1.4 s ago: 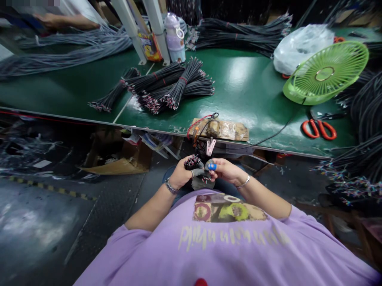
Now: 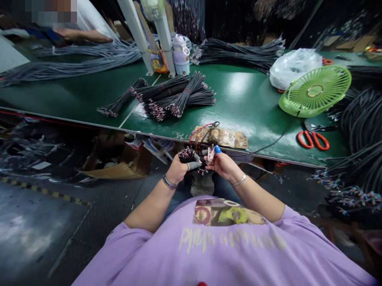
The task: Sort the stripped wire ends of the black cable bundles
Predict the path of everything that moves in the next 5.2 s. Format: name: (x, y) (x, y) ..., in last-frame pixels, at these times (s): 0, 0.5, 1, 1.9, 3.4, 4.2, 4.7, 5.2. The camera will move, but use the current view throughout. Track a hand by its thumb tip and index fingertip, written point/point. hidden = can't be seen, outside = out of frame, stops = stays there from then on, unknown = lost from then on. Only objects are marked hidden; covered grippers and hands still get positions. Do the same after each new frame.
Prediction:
black cable bundle with stripped ends: (188, 156) (192, 154) (189, 159) (192, 162) (193, 165) (188, 155) (191, 155) (191, 162)
left hand: (202, 164)/(197, 160) (206, 163)/(201, 159) (201, 165)/(198, 162) (205, 172)/(202, 169) (204, 171)/(201, 165) (203, 162)/(199, 158) (206, 162)/(201, 159) (204, 168)/(200, 166)
right hand: (216, 144)/(207, 153) (216, 144)/(207, 152) (213, 160)/(209, 169) (204, 170)/(203, 167) (207, 172)/(207, 170) (216, 145)/(206, 153) (217, 144)/(207, 152) (209, 165)/(208, 167)

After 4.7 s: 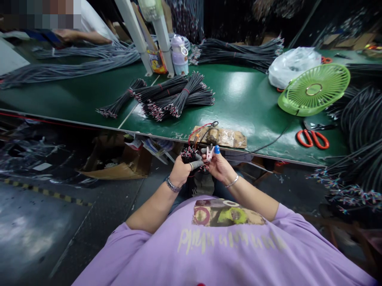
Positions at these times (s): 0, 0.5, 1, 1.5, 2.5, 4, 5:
black cable bundle with stripped ends: (190, 155) (190, 162) (196, 166) stops
left hand: (205, 162)/(200, 159) (203, 168)/(200, 166) (204, 176)/(203, 165) (205, 174)/(203, 172) (204, 172)/(201, 167) (204, 172)/(202, 167) (200, 172)/(201, 166)
right hand: (215, 144)/(206, 152) (208, 165)/(207, 166) (200, 172)/(202, 167) (204, 171)/(204, 168) (211, 168)/(209, 166) (210, 167)/(209, 166) (206, 172)/(207, 169)

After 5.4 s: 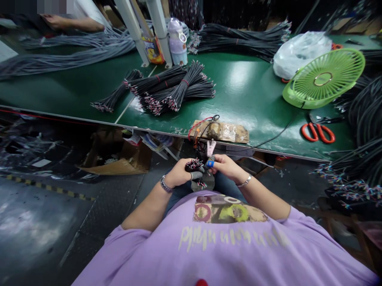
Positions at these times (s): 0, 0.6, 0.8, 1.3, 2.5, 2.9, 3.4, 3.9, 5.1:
black cable bundle with stripped ends: (194, 165) (189, 152) (191, 152) (192, 153) (194, 160) stops
left hand: (203, 176)/(203, 171) (204, 162)/(202, 157) (205, 162)/(203, 157) (207, 163)/(204, 159) (206, 169)/(205, 166) (208, 169)/(206, 164) (207, 167)/(204, 165) (207, 168)/(203, 166) (207, 171)/(203, 168)
right hand: (207, 165)/(211, 167) (214, 141)/(206, 149) (215, 138)/(208, 146) (219, 140)/(208, 148) (208, 163)/(209, 162) (210, 161)/(212, 163) (213, 162)/(212, 164) (210, 167)/(210, 166) (212, 166)/(210, 165)

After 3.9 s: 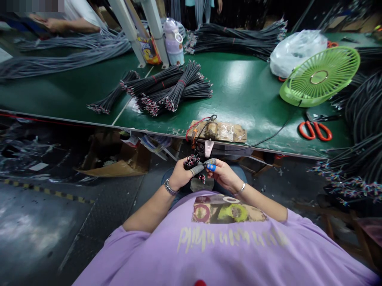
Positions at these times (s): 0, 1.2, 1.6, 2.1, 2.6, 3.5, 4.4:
black cable bundle with stripped ends: (192, 162) (193, 164) (193, 163) (193, 162) (193, 165) (190, 163) (185, 152)
left hand: (205, 168)/(202, 167) (205, 171)/(202, 169) (205, 170)/(201, 168) (203, 169)/(201, 161) (204, 174)/(201, 169) (201, 171)/(198, 167) (202, 158)/(197, 155)
right hand: (208, 167)/(208, 166) (210, 167)/(209, 166) (209, 168)/(207, 165) (209, 168)/(207, 168) (208, 169)/(208, 170) (206, 175)/(207, 177) (213, 144)/(205, 151)

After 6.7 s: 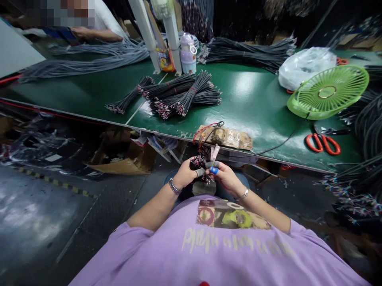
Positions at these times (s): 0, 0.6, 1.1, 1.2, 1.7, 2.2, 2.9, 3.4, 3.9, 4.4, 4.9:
black cable bundle with stripped ends: (198, 163) (197, 163) (196, 163) (196, 163) (197, 167) (196, 166) (195, 166) (192, 166) (192, 166) (192, 169) (193, 172)
left hand: (208, 173)/(206, 166) (209, 173)/(206, 173) (211, 170)/(206, 172) (211, 171)/(207, 172) (209, 178)/(206, 175) (207, 174)/(204, 170) (206, 176)/(205, 173) (205, 175)/(203, 172) (204, 173)/(202, 170) (203, 176)/(202, 173) (205, 181)/(204, 177)
right hand: (210, 169)/(209, 168) (209, 169)/(207, 167) (210, 168)/(211, 168) (210, 168)/(211, 167) (212, 172)/(211, 171) (213, 167)/(212, 170) (213, 167)/(214, 174) (215, 162)/(217, 168) (211, 169)/(210, 173) (209, 175)/(211, 177) (211, 169)/(212, 172)

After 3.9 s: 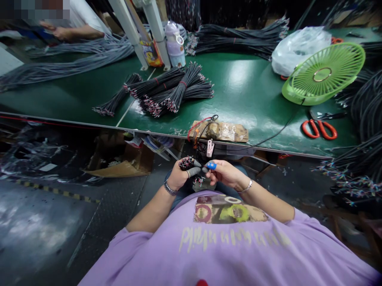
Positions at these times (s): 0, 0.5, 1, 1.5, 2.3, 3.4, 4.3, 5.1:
black cable bundle with stripped ends: (188, 164) (189, 167) (190, 170) (191, 169) (189, 165) (192, 153) (193, 159) (188, 153)
left hand: (201, 169)/(199, 167) (200, 173)/(199, 170) (202, 177)/(202, 174) (202, 178)/(202, 174) (201, 175)/(200, 171) (206, 162)/(203, 158) (206, 169)/(202, 167) (202, 163)/(200, 161)
right hand: (208, 165)/(207, 169) (206, 171)/(209, 173) (208, 165)/(209, 167) (205, 172)/(210, 174) (210, 155)/(215, 159) (215, 137)/(205, 146) (210, 156)/(210, 160) (212, 141)/(206, 150)

